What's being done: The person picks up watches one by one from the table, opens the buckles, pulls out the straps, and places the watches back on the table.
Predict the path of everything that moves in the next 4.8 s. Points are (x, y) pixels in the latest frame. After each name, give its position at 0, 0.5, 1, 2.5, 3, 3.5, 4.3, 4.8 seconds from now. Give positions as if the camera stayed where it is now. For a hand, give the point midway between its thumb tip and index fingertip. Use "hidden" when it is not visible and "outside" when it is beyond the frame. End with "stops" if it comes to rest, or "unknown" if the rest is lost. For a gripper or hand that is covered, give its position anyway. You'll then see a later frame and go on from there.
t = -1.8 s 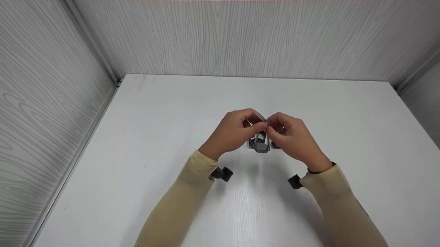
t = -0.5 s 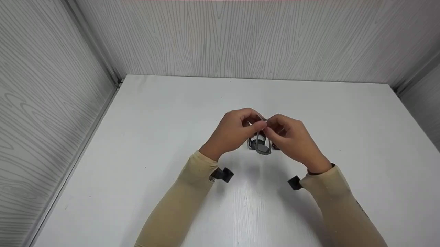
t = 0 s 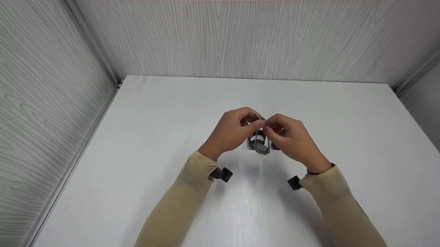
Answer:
gray watch with gray strap: (261, 148) (259, 145) (260, 147) (254, 144) (244, 147) (235, 149) (228, 152) (227, 148)
left hand: (261, 120) (260, 116) (260, 118) (249, 118) (237, 127) (230, 126) (225, 127) (218, 128)
right hand: (260, 126) (260, 122) (260, 125) (264, 120) (257, 125) (243, 129) (241, 125) (277, 126)

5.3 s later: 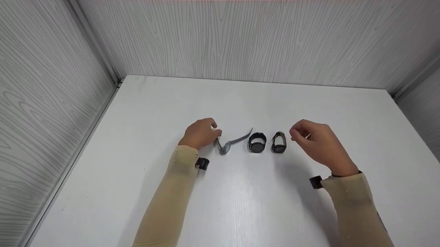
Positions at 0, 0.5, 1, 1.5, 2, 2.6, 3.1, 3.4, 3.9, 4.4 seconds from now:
black watch with wide black strap: (257, 145) (257, 145) (257, 145) (257, 145) (257, 148) (262, 140) (267, 136) (264, 137) stops
left hand: (216, 125) (236, 109) (235, 124) (236, 128) (237, 129) (237, 130) (245, 124) (254, 124) (256, 131) (258, 129)
right hand: (287, 131) (286, 131) (274, 136) (264, 142) (263, 146) (268, 138) (276, 132) (272, 134) (271, 136) (280, 122)

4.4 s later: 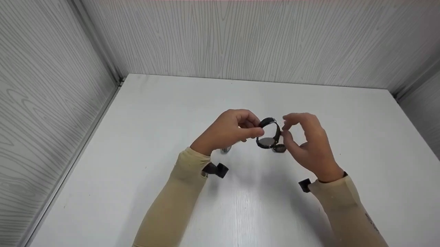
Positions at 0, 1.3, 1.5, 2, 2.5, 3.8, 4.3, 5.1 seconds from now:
black watch with wide black strap: (267, 140) (265, 152) stops
left hand: (260, 128) (266, 136) (265, 136) (261, 138) (262, 139) stops
right hand: (281, 122) (267, 135) stops

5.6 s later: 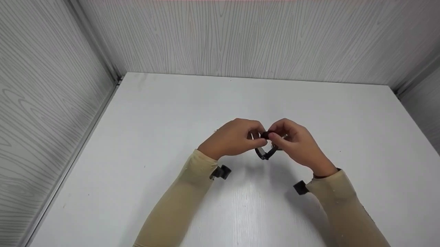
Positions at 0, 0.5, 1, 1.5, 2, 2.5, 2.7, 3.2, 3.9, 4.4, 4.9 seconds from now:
left hand: (262, 137) (263, 138) (262, 138) (261, 136) (263, 136) (262, 135) (262, 136) (264, 138) (270, 136) (270, 129) (267, 127)

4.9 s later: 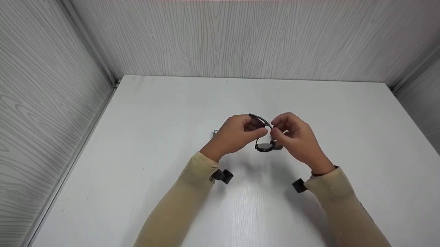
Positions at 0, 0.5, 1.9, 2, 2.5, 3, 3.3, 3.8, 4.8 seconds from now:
black watch with wide black strap: (265, 145) (262, 145) (262, 145) (263, 145) (264, 145) (265, 134) stops
left hand: (264, 127) (266, 127) (265, 131) (266, 130) (265, 130) (260, 133) (260, 134) stops
right hand: (268, 125) (266, 126) (270, 129) (270, 128) (270, 128) (267, 131) (266, 131) (266, 131) (265, 135)

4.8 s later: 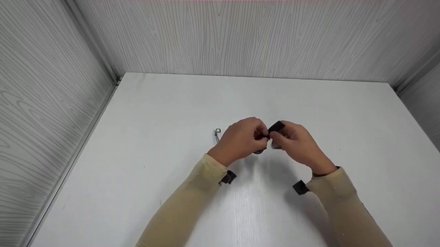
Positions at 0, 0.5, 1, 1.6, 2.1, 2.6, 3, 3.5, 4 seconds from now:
black watch with wide black strap: (267, 135) (268, 132) (260, 151) (259, 152) (257, 152) (256, 152) (255, 153) (256, 153) (259, 150)
right hand: (268, 134) (265, 133) (264, 129) (261, 130) (260, 131) (258, 133) (259, 132) (261, 130) (266, 127)

